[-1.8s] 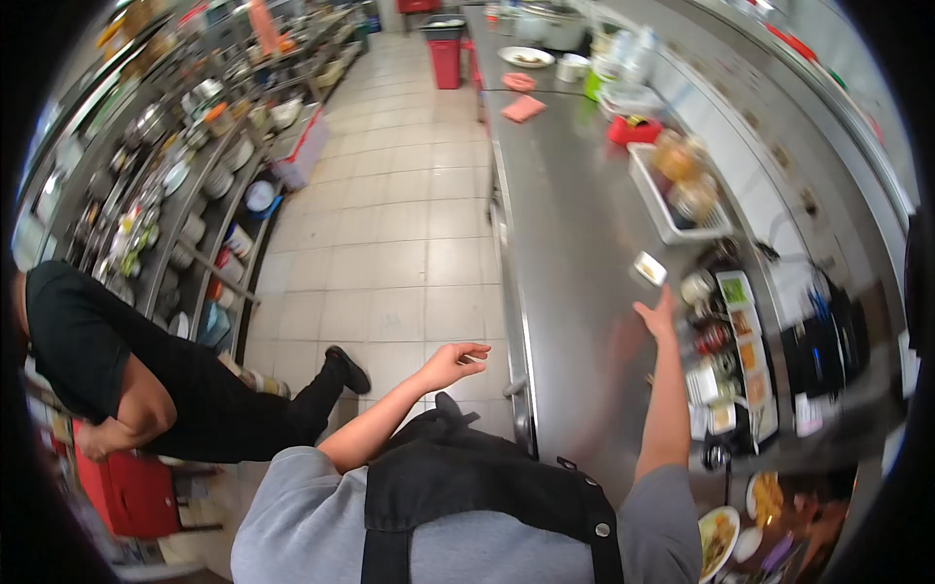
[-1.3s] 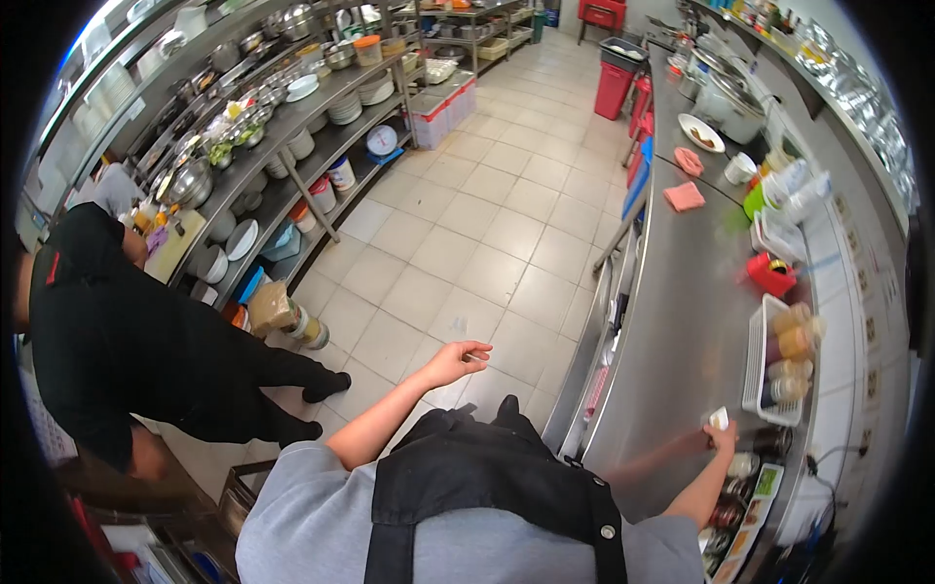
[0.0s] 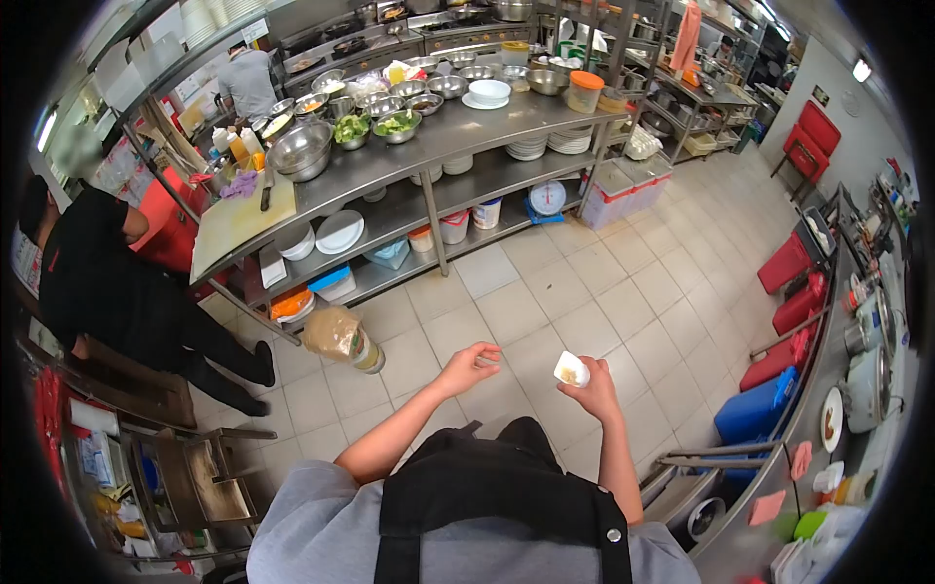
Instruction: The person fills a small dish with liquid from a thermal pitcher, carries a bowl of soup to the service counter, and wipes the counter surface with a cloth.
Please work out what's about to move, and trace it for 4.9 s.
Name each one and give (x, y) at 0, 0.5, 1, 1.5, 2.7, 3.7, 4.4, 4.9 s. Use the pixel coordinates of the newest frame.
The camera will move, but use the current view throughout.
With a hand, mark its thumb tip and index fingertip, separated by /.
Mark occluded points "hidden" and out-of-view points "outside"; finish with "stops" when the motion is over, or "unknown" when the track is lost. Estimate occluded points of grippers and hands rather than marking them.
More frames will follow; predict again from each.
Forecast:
small white rectangular dish: (571, 371) (561, 218) (501, 143) (486, 119) (446, 131) (452, 118) stops
steel thermal pitcher with black lid: hidden hidden hidden (333, 38) (333, 38) (445, 65) (477, 95) (479, 91)
left hand: (495, 370)/(498, 350) (504, 242)/(501, 231) (481, 146)/(479, 149) (473, 118)/(476, 126) (441, 132)/(426, 131) (466, 73)/(427, 68) (482, 125)/(454, 105) (489, 105)/(456, 99)
right hand: (561, 388)/(580, 359) (559, 229)/(566, 209) (504, 152)/(501, 136) (489, 122)/(484, 113) (445, 42)/(439, 45) (466, 70)/(448, 65) (499, 109)/(485, 105) (483, 84)/(459, 75)

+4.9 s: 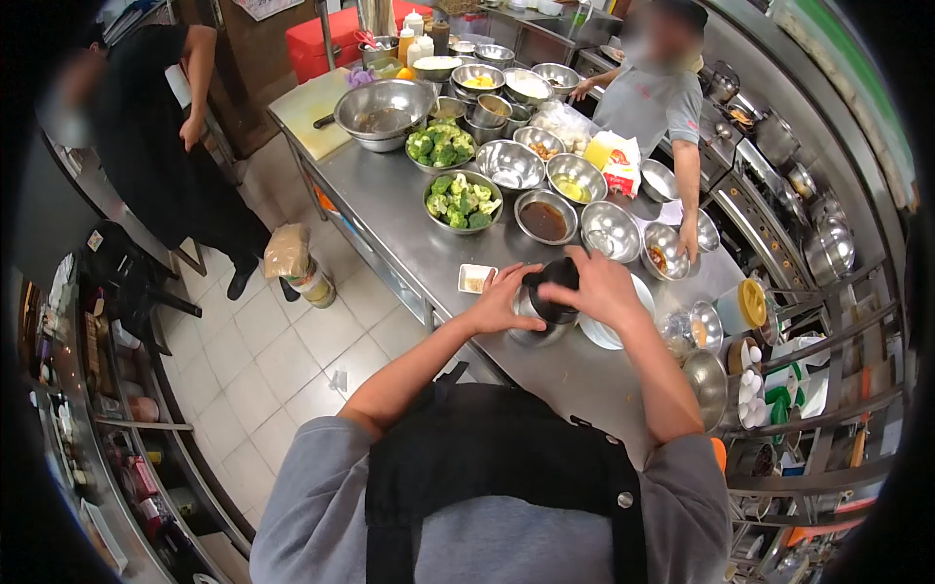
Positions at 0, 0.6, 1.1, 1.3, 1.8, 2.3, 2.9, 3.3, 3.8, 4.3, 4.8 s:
small white rectangular dish: (476, 279) (476, 279) (476, 279) (476, 279) (479, 279) (473, 283) (455, 276) (452, 276) (435, 283) (300, 336) (190, 433)
steel thermal pitcher with black lid: (544, 304) (556, 300) (553, 300) (555, 301) (553, 301) (549, 299) (515, 265) (507, 262) (495, 264) (369, 283) (229, 355)
left hand: (542, 331)/(537, 265) (544, 330)/(537, 265) (546, 333)/(541, 270) (545, 331)/(539, 269) (480, 306)/(479, 248) (468, 304)/(462, 265) (457, 298)/(438, 246) (456, 299)/(434, 243) (445, 304)/(414, 251) (323, 352)/(273, 309) (210, 440)/(166, 419)
right hand: (551, 306)/(554, 248) (571, 300)/(587, 247) (541, 299)/(574, 261) (567, 305)/(580, 248) (588, 309)/(599, 296) (596, 268)/(584, 300) (526, 224)/(536, 242) (501, 222)/(514, 234) (479, 223)/(493, 234) (298, 269)/(322, 271) (154, 386)/(170, 379)

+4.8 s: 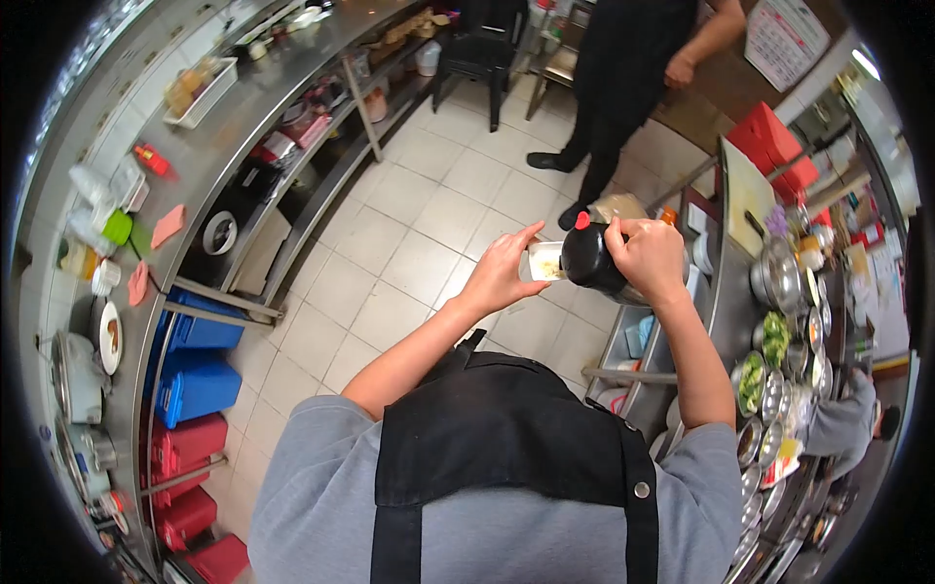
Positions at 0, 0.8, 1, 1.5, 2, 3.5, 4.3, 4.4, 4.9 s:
small white rectangular dish: (548, 261) (383, 127) (367, 98) (345, 62) (331, 31) (338, 5) (335, 8) (333, 11) (324, 30)
steel thermal pitcher with black lid: (611, 261) (423, 86) (399, 55) (368, 24) outside outside outside outside (335, 3)
left hand: (543, 284)/(543, 221) (398, 147)/(365, 111) (380, 116)/(348, 88) (356, 76)/(330, 58) (341, 42)/(322, 28) (347, 13)/(327, 6) (343, 16)/(323, 11) (341, 19)/(321, 14) (331, 38)/(312, 33)
right hand: (614, 222)/(621, 238) (398, 69)/(415, 74) (375, 44)/(391, 48) (349, 20)/(362, 22) outside outside outside outside outside/(331, 1)

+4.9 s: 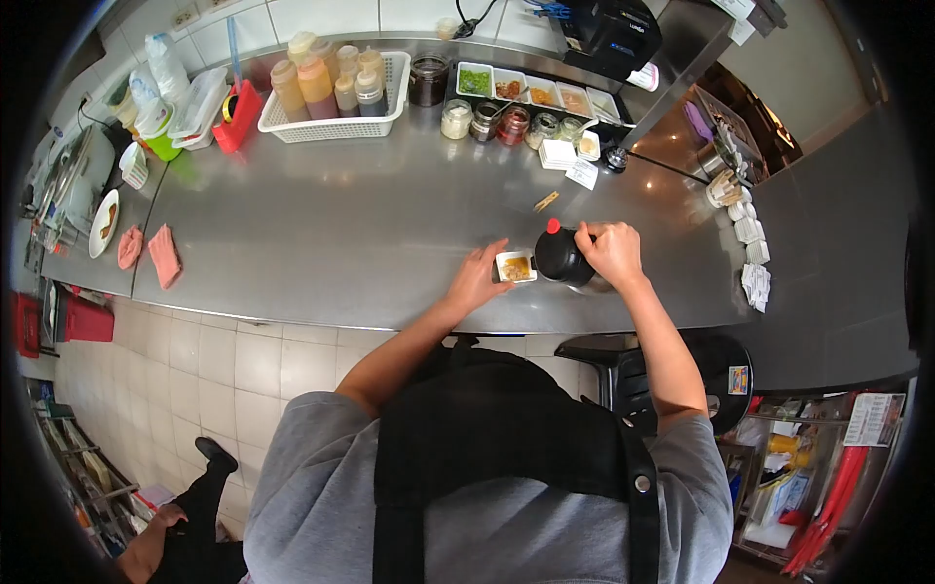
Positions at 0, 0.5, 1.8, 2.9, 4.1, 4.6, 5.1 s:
small white rectangular dish: (516, 267) hidden (529, 259) (529, 248) (533, 246) (531, 246) (527, 242)
steel thermal pitcher with black lid: (577, 258) (570, 258) (595, 243) (588, 237) (594, 228) (594, 228) (585, 233)
left hand: (511, 285)/(503, 238) (552, 288)/(544, 210) (569, 235)/(587, 186) (526, 275)/(518, 208) (534, 271)/(525, 206) (533, 270)/(522, 207) (524, 268)/(512, 204)
right hand: (581, 226)/(584, 238) (569, 225)/(575, 238) (616, 202)/(623, 229) (571, 209)/(585, 227) (568, 205)/(586, 222) (569, 203)/(587, 222) (596, 194)/(606, 214)

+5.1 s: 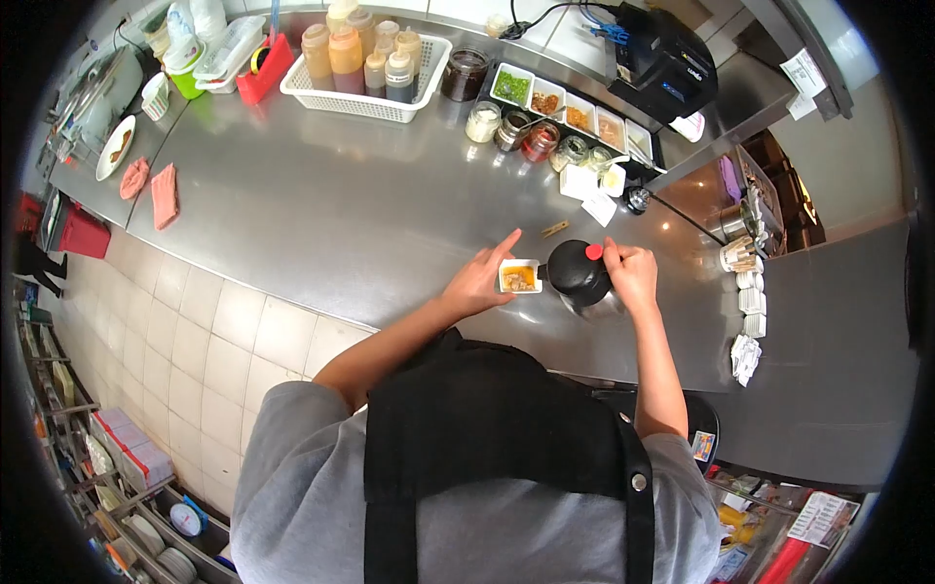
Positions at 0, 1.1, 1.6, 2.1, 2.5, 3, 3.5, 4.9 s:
small white rectangular dish: (520, 276) (539, 252) (539, 252) (532, 253) (530, 252) (528, 252) (522, 251) (474, 240)
steel thermal pitcher with black lid: (584, 277) (598, 255) (599, 248) (597, 250) (595, 250) (596, 248) (598, 248) (570, 248)
left hand: (513, 296)/(517, 229) (530, 275)/(531, 201) stops
right hand: (606, 241)/(612, 262) (616, 218)/(628, 238) (605, 213)/(620, 230) (596, 216)/(616, 232) (592, 218)/(616, 236) (588, 217)/(614, 234) (581, 215)/(608, 232) (589, 197)/(599, 227)

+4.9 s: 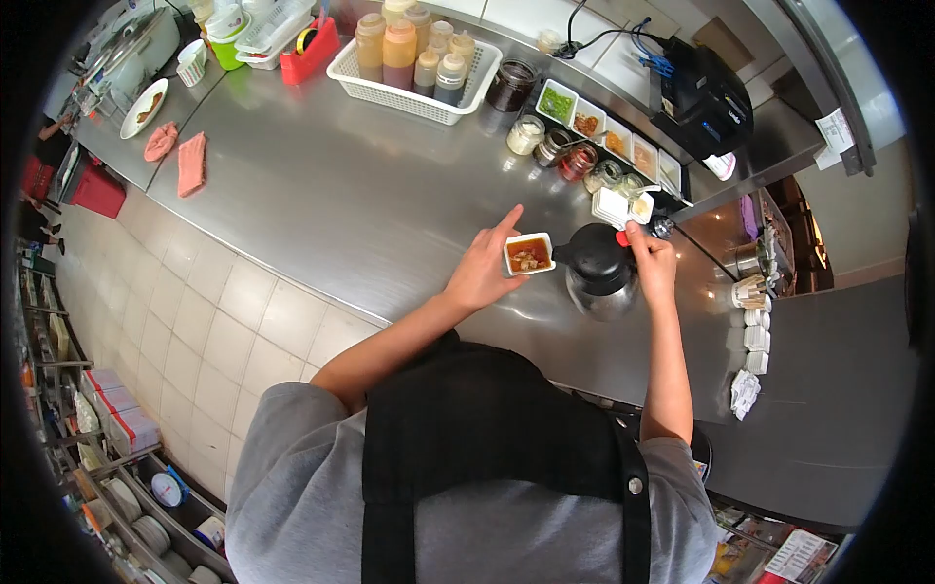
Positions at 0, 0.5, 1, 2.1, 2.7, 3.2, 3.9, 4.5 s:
small white rectangular dish: (529, 254) (436, 246) (594, 287) (709, 232) (708, 245) hidden hidden hidden
steel thermal pitcher with black lid: (600, 270) (514, 195) (499, 185) (499, 185) (499, 185) (499, 185) hidden hidden
left hand: (523, 279)/(517, 207) (437, 271)/(415, 202) (536, 299)/(543, 231) (523, 355)/(524, 321) (480, 398)/(471, 378) (334, 579)/(332, 582) outside outside
right hand: (628, 225)/(631, 254) (572, 178)/(555, 196) (554, 309)/(558, 258) (696, 241)/(703, 225) (616, 288)/(614, 265) (339, 537)/(314, 526) (199, 580)/(200, 576) (140, 559)/(145, 559)

